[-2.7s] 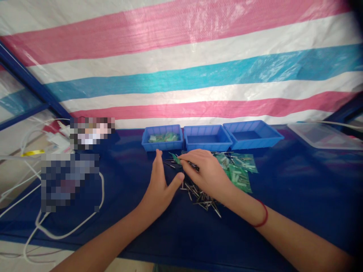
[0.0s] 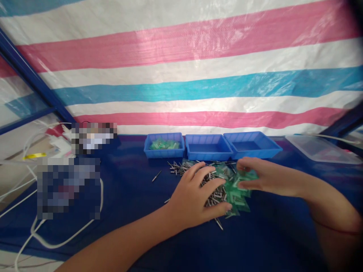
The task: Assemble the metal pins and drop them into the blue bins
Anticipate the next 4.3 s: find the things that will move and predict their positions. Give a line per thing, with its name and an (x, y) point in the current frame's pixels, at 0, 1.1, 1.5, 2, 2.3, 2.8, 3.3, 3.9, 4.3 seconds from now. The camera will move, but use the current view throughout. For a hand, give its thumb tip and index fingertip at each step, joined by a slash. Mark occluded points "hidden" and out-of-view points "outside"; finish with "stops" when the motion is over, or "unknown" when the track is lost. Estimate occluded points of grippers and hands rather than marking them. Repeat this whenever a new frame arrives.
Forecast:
small green plastic bag: (243, 181) (197, 174) (187, 159) (203, 168) (212, 162) (173, 139) hidden hidden hidden
small green plastic bag: hidden hidden hidden hidden hidden hidden (232, 175) (226, 169) (209, 166)
left hand: (234, 210)/(226, 183) (191, 155)/(203, 171) (191, 162)/(192, 161) (215, 195)/(214, 169) (189, 156)/(196, 154) (168, 136)/(167, 131) (187, 151)/(187, 147) (213, 181)/(210, 163) (207, 170)/(206, 170)
right hand: (238, 183)/(241, 178) (217, 175)/(203, 171) (210, 160)/(207, 174) (211, 163)/(210, 174) (216, 167)/(215, 168) (218, 162)/(219, 139) (228, 177)/(225, 165) (227, 167)/(228, 158) (214, 170)/(215, 165)

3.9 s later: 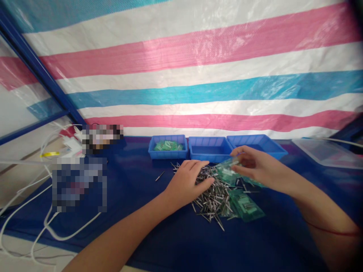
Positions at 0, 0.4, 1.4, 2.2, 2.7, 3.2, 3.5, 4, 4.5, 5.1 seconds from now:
small green plastic bag: (228, 171) (211, 167) (201, 165) (170, 144) hidden hidden hidden hidden hidden hidden
small green plastic bag: hidden hidden hidden (227, 175) (227, 175) (216, 170) (206, 172) (206, 178) (201, 177) (175, 141)
left hand: (215, 182)/(212, 164) (209, 170)/(209, 171) (198, 161)/(196, 149) (204, 165)/(202, 156) (214, 191)/(215, 176) (214, 182)/(207, 158) (211, 184)/(208, 178) (197, 177)/(206, 176) (200, 164)/(198, 158) (173, 135)/(174, 133)
right hand: (229, 168)/(231, 160) (215, 170)/(217, 166) (217, 171)/(206, 165) (231, 175)/(231, 172) (242, 172)/(248, 173) (223, 164)/(214, 163) (213, 169)/(206, 167) (207, 169)/(206, 179) (211, 179)/(199, 173) (222, 179)/(223, 176)

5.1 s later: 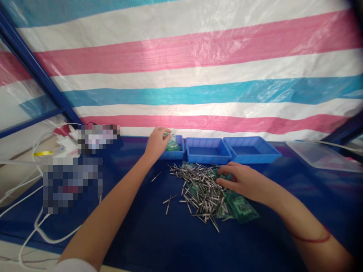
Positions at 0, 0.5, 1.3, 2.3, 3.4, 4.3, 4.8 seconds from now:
small green plastic bag: (223, 178) (222, 176) (222, 169) (206, 173) (167, 145) hidden hidden
small green plastic bag: (242, 207) (242, 207) (242, 207) (242, 207) (242, 207) (230, 192) (203, 174)
left hand: (170, 136)/(171, 134) (176, 144)/(176, 143) (203, 175)/(207, 171) (197, 172)/(209, 170) (159, 143)/(157, 140) (213, 193)/(219, 188) (210, 176)/(207, 167)
right hand: (218, 180)/(218, 178) (223, 179)/(219, 168) (230, 167)/(230, 171) (208, 163)/(204, 177) (224, 161)/(218, 152) (238, 199)/(231, 197) (215, 164)/(210, 168)

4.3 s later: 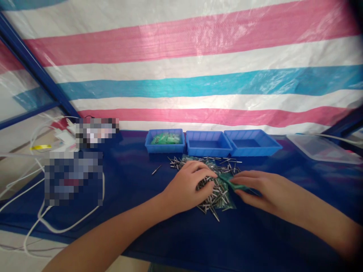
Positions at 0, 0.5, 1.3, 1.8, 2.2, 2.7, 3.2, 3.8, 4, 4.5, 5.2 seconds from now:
small green plastic bag: (230, 182) (204, 164) (195, 162) (204, 169) (201, 161) (167, 138) hidden hidden hidden hidden hidden
small green plastic bag: hidden hidden hidden hidden hidden (190, 160) (190, 160) (184, 146) (202, 153) (215, 154) (173, 133)
left hand: (214, 183)/(219, 178) (210, 167)/(207, 158) (198, 153)/(202, 163) (195, 168)/(208, 165) (203, 170)/(208, 157) (157, 134)/(159, 132) (187, 156)/(182, 160) (185, 147)/(182, 148) (195, 154)/(195, 154) (196, 155)/(201, 160) (168, 130)/(164, 127)
right hand: (238, 189)/(231, 187) (216, 155)/(211, 159) (212, 169)/(199, 165) (207, 156)/(203, 161) (208, 159)/(211, 150) (220, 152)/(219, 145) (212, 168)/(209, 173) (208, 170)/(209, 178) (208, 156)/(204, 172) (215, 160)/(209, 160) (225, 155)/(220, 137)

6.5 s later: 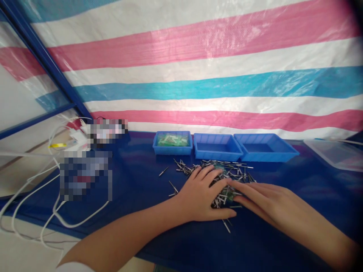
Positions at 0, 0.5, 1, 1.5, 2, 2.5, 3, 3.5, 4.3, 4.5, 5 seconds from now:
small green plastic bag: (228, 195) (231, 182) (238, 169) (214, 166) (218, 163) (209, 160) (183, 138) hidden hidden hidden hidden
left hand: (238, 218)/(231, 181) (230, 195)/(223, 171) (240, 214)/(230, 180) (217, 168)/(212, 164) (215, 167)/(212, 161) (205, 153)/(202, 159) (180, 132)/(175, 132) (236, 205)/(227, 169) (231, 214)/(232, 187) stops
right hand: (239, 200)/(227, 186) (237, 175)/(229, 174) (242, 157)/(241, 164) (225, 162)/(222, 163) (222, 172)/(220, 167) (226, 174)/(220, 165) (234, 168)/(227, 161) (231, 172)/(228, 173) (225, 164)/(226, 169) (226, 164)/(222, 168) (221, 165)/(217, 164)

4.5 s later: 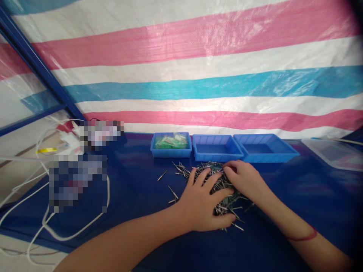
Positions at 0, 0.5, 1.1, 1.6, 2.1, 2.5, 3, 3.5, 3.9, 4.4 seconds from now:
small green plastic bag: (217, 168) (216, 170) (215, 167) (225, 164) (231, 171) (222, 173) (229, 186) (219, 177) (221, 172) (175, 140)
left hand: (235, 221)/(235, 192) (235, 221)/(233, 192) (236, 221)/(234, 191) (242, 221)/(226, 180) (231, 189)/(212, 161) (220, 174)/(217, 177) (212, 163)/(222, 181) (217, 174)/(217, 174) (223, 182)/(223, 173) (168, 134)/(167, 134)
right hand: (227, 167)/(223, 170) (223, 168)/(218, 167) (219, 165)/(221, 163) (228, 164)/(229, 159) (247, 172)/(252, 166) (227, 183)/(226, 170) (242, 183)/(229, 182) (237, 176)/(225, 173) (230, 176)/(228, 169) (237, 169)/(233, 166)

